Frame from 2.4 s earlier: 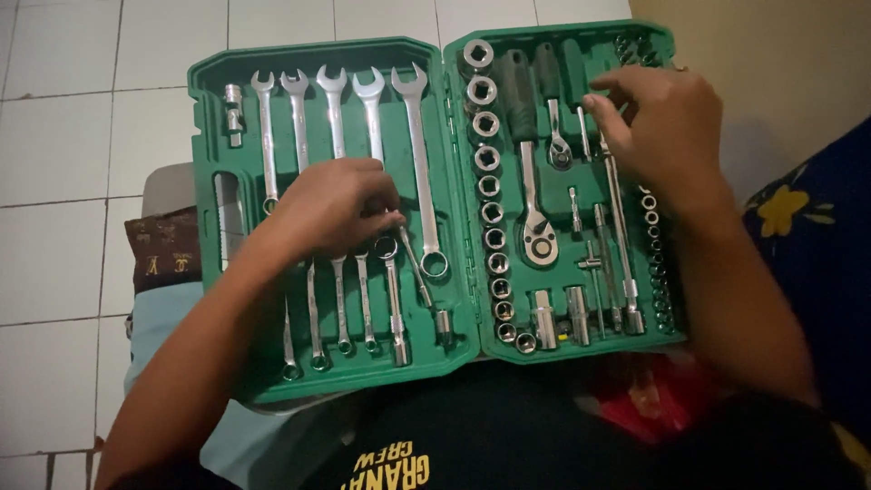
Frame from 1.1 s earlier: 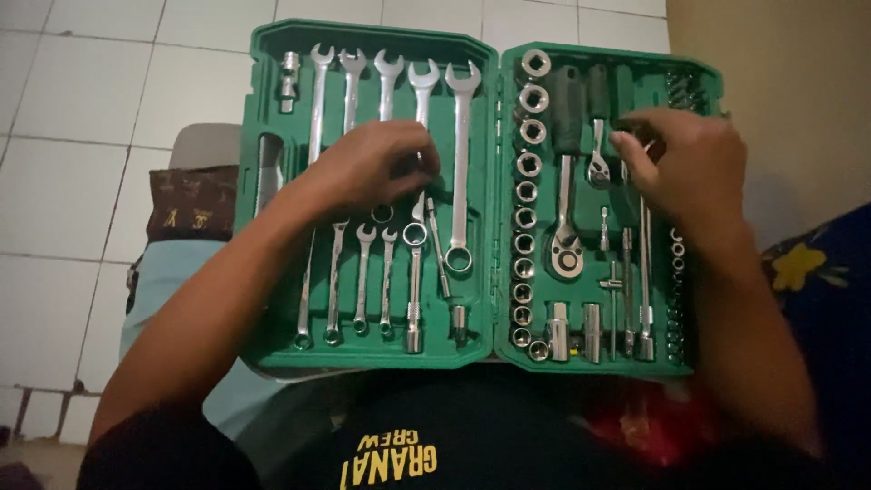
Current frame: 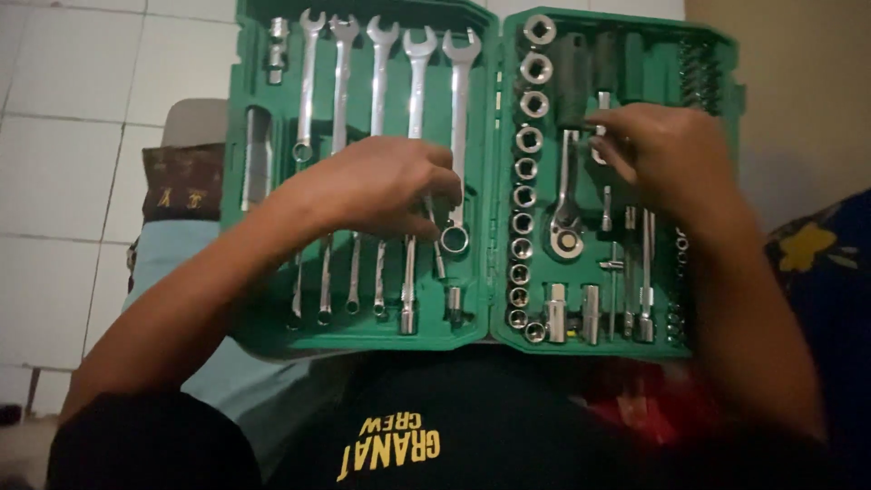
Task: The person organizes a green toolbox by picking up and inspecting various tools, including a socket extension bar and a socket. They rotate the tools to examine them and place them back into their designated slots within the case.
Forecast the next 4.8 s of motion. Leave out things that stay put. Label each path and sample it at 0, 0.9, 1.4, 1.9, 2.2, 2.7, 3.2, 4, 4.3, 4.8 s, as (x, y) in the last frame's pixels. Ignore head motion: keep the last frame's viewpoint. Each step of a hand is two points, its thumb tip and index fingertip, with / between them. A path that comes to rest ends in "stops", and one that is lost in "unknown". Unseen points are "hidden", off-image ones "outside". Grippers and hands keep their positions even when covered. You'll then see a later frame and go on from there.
large chrome socket: (539, 30) (539, 30) (539, 30) (532, 28) outside (573, 112) (555, 138) (564, 137) (565, 128) (568, 141)
left hand: (433, 238)/(447, 204) (509, 228)/(533, 198) (511, 221)/(532, 192) (504, 160)/(495, 157) (525, 85)/(518, 7) (569, 159)/(577, 73) (558, 177)/(557, 110) (553, 171)/(562, 103) (546, 163)/(559, 98) (543, 167)/(560, 110)
right hand: (600, 146)/(588, 120) (612, 128)/(615, 107) (565, 81)/(572, 69) (514, 30)/(540, 39) outside (585, 141)/(561, 77) (537, 181)/(538, 131) (540, 170)/(547, 115) (543, 165)/(553, 103) (543, 167)/(567, 102)

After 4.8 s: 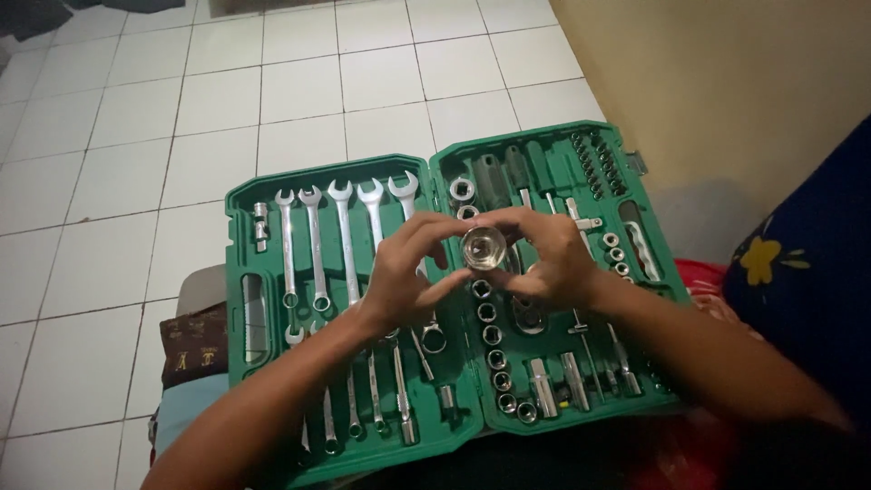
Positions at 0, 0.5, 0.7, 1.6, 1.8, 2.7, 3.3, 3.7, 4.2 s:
right hand: (475, 270)/(475, 219) (471, 277)/(476, 225) (474, 277)/(479, 225) (486, 269)/(484, 221) (484, 261)/(487, 216) (486, 270)/(496, 207) (481, 274)/(478, 209) (482, 272)/(469, 221) (485, 280)/(469, 227)

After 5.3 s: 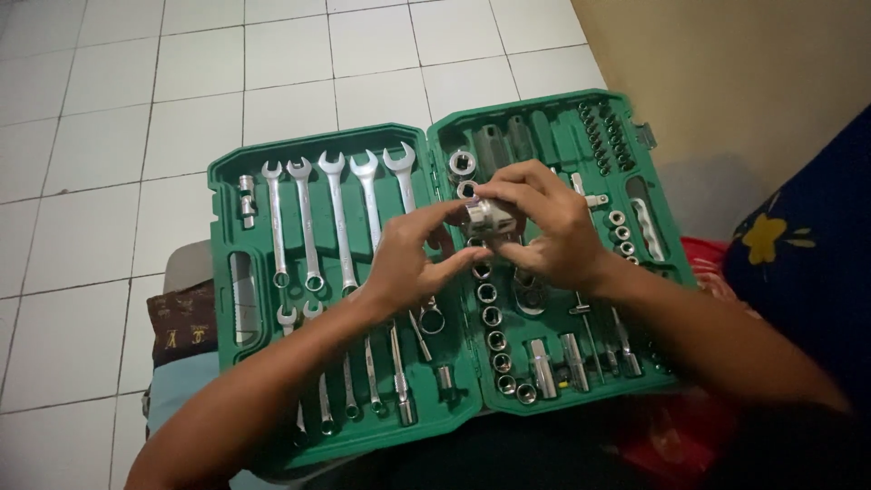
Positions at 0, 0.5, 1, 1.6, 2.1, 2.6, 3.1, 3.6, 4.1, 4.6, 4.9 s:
large chrome socket: (489, 218) (484, 221) (486, 217) (487, 222) (480, 219) (477, 215) (476, 227) (474, 234) (469, 234) (490, 223) (489, 227)
left hand: (481, 253)/(479, 205) (472, 241)/(466, 200) (466, 237)/(468, 195) (469, 245)/(464, 212) (474, 250)/(461, 212) (469, 251)/(454, 215) (476, 254)/(465, 193) (475, 258)/(462, 206) (478, 261)/(470, 209) (470, 236)/(463, 202) (466, 231)/(465, 206)
right hand: (483, 233)/(479, 192) (479, 245)/(484, 192) (486, 245)/(490, 182) (480, 259)/(479, 192) (484, 249)/(481, 184) (489, 239)/(474, 176) (499, 237)/(469, 183) (494, 231)/(471, 174) (498, 230)/(463, 174) (482, 256)/(477, 196) (481, 253)/(475, 200)

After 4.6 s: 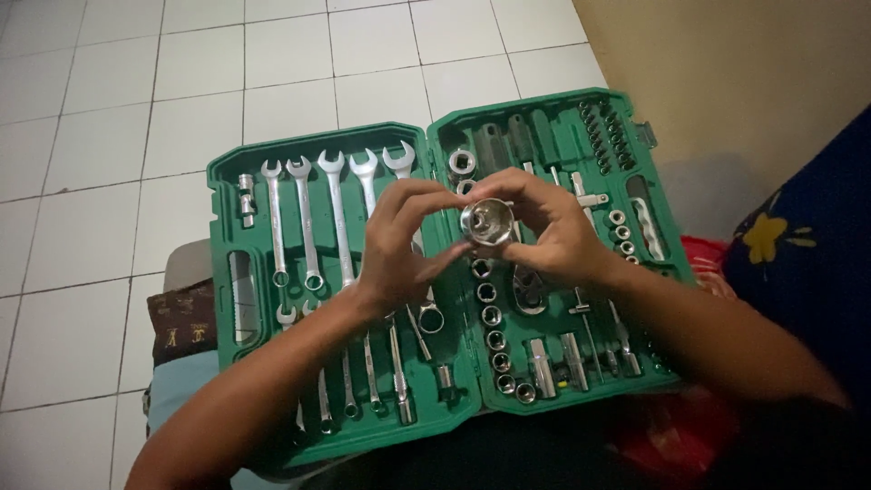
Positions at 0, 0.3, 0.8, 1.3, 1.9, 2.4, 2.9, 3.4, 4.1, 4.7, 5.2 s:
large chrome socket: (489, 223) (488, 227) (489, 229) (499, 228) (477, 215) (475, 205) (474, 205) (475, 202) (474, 206) (478, 204) (470, 203)
left hand: (469, 236)/(462, 202) (465, 231)/(464, 206) (468, 232)/(465, 209) (459, 246)/(473, 210) (467, 244)/(458, 191) (459, 229)/(453, 198) (469, 235)/(455, 179) stops
right hand: (481, 257)/(476, 197) (480, 254)/(473, 200) (480, 252)/(476, 202) (481, 266)/(478, 200) (480, 241)/(480, 180) (488, 228)/(478, 184) stops

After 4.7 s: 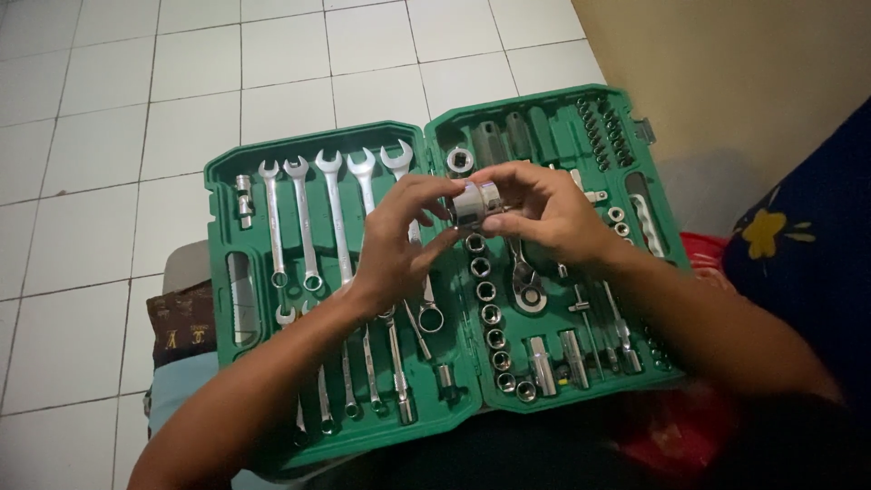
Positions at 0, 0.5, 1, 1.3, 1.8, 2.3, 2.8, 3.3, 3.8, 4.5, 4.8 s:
large chrome socket: (476, 203) (469, 201) (468, 204) (472, 205) (471, 203) (469, 204) (470, 207) (470, 207) (464, 214) (468, 227) (471, 206)
left hand: (456, 228)/(456, 183) (470, 233)/(458, 179) (458, 230)/(451, 180) (458, 226)/(456, 188) (466, 230)/(452, 178) (458, 226)/(453, 193) (467, 234)/(450, 189) (460, 230)/(449, 190) (466, 234)/(456, 190) (471, 252)/(450, 190) (460, 232)/(447, 183)
right hand: (490, 224)/(477, 182) (485, 220)/(472, 178) (485, 223)/(472, 180) (486, 226)/(471, 187) (488, 223)/(476, 174) (485, 224)/(472, 181) (485, 230)/(470, 185) (487, 224)/(473, 180) (487, 226)/(464, 187) (479, 243)/(455, 201) (488, 225)/(475, 183)

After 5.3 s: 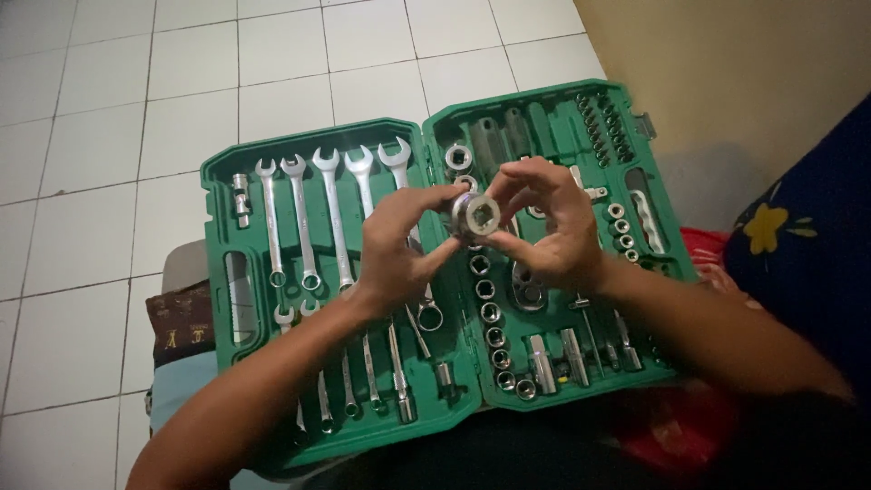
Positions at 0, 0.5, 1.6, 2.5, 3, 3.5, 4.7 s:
large chrome socket: (476, 215) (471, 224) (478, 180) (450, 127) (447, 134) (447, 134) (458, 131)
left hand: (466, 235)/(458, 188) (465, 238)/(464, 190) (462, 220)/(448, 168) (450, 224)/(444, 198) (451, 226)/(445, 201) (452, 229)/(449, 202) (454, 231)/(453, 202)
right hand: (491, 242)/(509, 161) (482, 248)/(511, 169) (500, 200)/(484, 167) (460, 137)/(445, 105) (461, 151)/(439, 116) (477, 167)/(432, 118) (692, 301)/(675, 293)

